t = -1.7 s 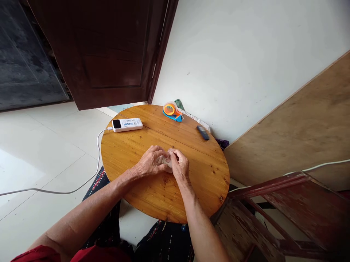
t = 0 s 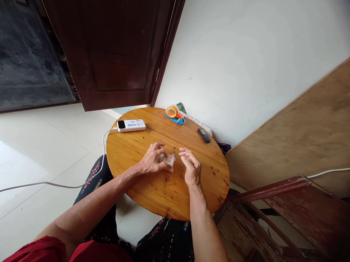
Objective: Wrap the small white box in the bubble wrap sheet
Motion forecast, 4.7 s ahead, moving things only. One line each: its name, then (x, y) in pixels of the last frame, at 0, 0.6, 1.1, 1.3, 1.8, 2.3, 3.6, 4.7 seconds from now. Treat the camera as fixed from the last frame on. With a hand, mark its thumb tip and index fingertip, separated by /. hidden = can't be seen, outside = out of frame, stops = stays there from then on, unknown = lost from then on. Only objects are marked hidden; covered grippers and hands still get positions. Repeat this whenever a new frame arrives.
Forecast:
smartphone in red case: hidden hidden hidden hidden hidden outside hidden (169, 144)
left hand: (167, 165)/(167, 157) (162, 157)/(165, 154) (166, 164)/(168, 158) (168, 164)/(168, 158) (166, 164)/(167, 158) (164, 163)/(165, 157) (163, 164)/(166, 160) (163, 145)/(161, 155)
right hand: (181, 156)/(178, 157) (180, 154)/(178, 153) (170, 146)/(170, 148) (171, 150)/(170, 152) (173, 167)/(166, 158) (171, 169)/(166, 162) unknown

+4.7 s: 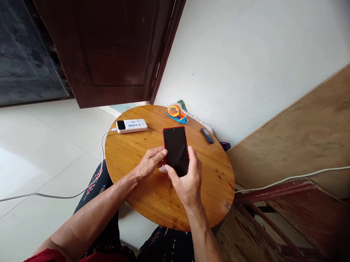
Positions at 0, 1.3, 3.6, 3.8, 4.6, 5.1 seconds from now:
pink bubble wrap sheet: (162, 168) (162, 168) (162, 168) (162, 168) (173, 164) (173, 165)
smartphone in red case: (176, 151) (178, 164) hidden hidden hidden (250, 237)
left hand: (169, 150)/(166, 161) (169, 154)/(166, 165) (162, 148)/(161, 147) (164, 152)/(163, 151) (167, 161)/(168, 158) (173, 166)/(167, 159)
right hand: (170, 163)/(190, 146) (189, 182)/(194, 167) unknown

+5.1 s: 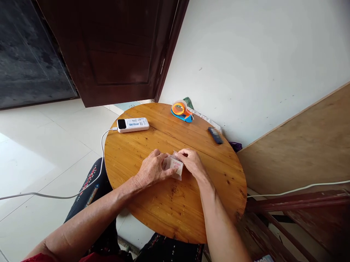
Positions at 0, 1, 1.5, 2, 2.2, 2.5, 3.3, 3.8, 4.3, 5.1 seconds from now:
pink bubble wrap sheet: (175, 167) (175, 172) (177, 165) (176, 158) (177, 158) (177, 157) (177, 158) (179, 160) (171, 177) (172, 172)
small white box with red logo: (176, 167) hidden hidden hidden hidden (172, 170) (172, 168) (172, 168) (172, 168) (217, 169)
left hand: (175, 169)/(169, 160) (173, 165)/(177, 154) (167, 152)/(170, 147) (163, 151)/(166, 144) (164, 151)/(164, 144) (173, 159)/(164, 147) (160, 145)/(159, 140) (164, 163)/(171, 151) (164, 176)/(161, 176) (173, 192)/(172, 161)
right hand: (174, 152)/(176, 157) (184, 148)/(185, 155) (186, 147)/(184, 153) (191, 145)/(188, 151) (184, 149)/(184, 151) (183, 153)/(177, 148) (192, 150)/(194, 147) (195, 147)/(191, 145) (177, 188)/(180, 194) (216, 173)/(223, 163)

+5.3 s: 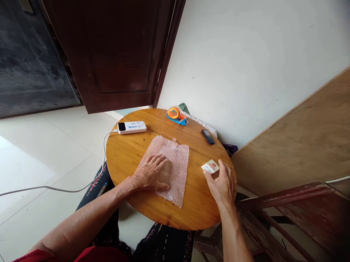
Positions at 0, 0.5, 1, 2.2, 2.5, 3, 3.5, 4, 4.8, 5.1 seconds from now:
pink bubble wrap sheet: (168, 169) (170, 165) (170, 165) (169, 165) (170, 165) (170, 165) (168, 159) stops
small white box with red logo: (211, 167) (211, 167) (211, 167) (211, 167) (209, 166) (207, 165) (167, 164) stops
left hand: (168, 189)/(168, 161) (171, 176)/(171, 157) (172, 180)/(172, 159) (171, 180)/(169, 155) (172, 180)/(169, 154) (169, 165)/(169, 150) (157, 154)/(161, 151) stops
right hand: (206, 168)/(215, 159) (177, 150)/(170, 147) (176, 152)/(176, 146) (179, 150)/(182, 145) (194, 150)/(198, 143) (205, 165)/(209, 158) (167, 171)/(164, 154) (168, 170)/(167, 157) stops

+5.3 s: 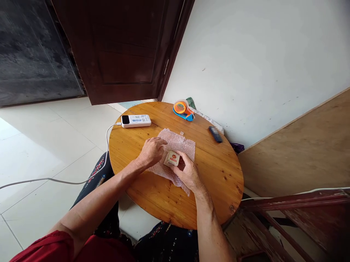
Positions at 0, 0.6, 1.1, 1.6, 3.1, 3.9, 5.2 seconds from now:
pink bubble wrap sheet: (173, 156) (173, 157) (175, 153) (176, 149) (178, 153) (178, 152) (171, 150)
left hand: (160, 147)/(168, 144) (153, 174)/(163, 166) (161, 169)/(164, 169) (168, 163)/(167, 164) (174, 160)/(171, 162) (173, 158)/(173, 158) (154, 155)/(149, 152)
right hand: (173, 165)/(173, 151) (174, 166)/(173, 151) (174, 165)/(173, 151) (179, 159)/(176, 149) (180, 163)/(182, 167) (178, 166)/(173, 165) (175, 164)/(168, 160)

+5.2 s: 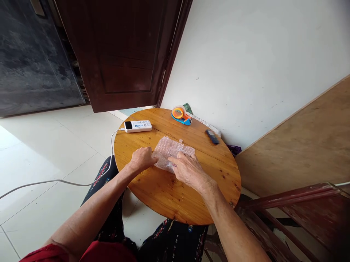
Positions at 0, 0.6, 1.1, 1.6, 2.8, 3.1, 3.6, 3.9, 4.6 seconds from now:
pink bubble wrap sheet: (172, 153) (176, 152) (180, 150) (183, 160) (180, 153) (179, 153) (179, 150) (180, 156) (179, 154)
left hand: (156, 158)/(151, 156) (166, 158)/(163, 159) (174, 165)/(176, 166) (174, 164)/(176, 168) (175, 165)/(181, 161) (174, 167)/(180, 152) (177, 165)/(179, 155) (174, 168)/(180, 154) (174, 168)/(183, 162)
right hand: (177, 165)/(169, 162) (178, 165)/(171, 165) (179, 166)/(174, 154) (192, 166)/(192, 157) (180, 158)/(182, 152) (181, 164)/(178, 153) (179, 172)/(178, 152) (192, 161)/(191, 152) (183, 151)/(183, 155)

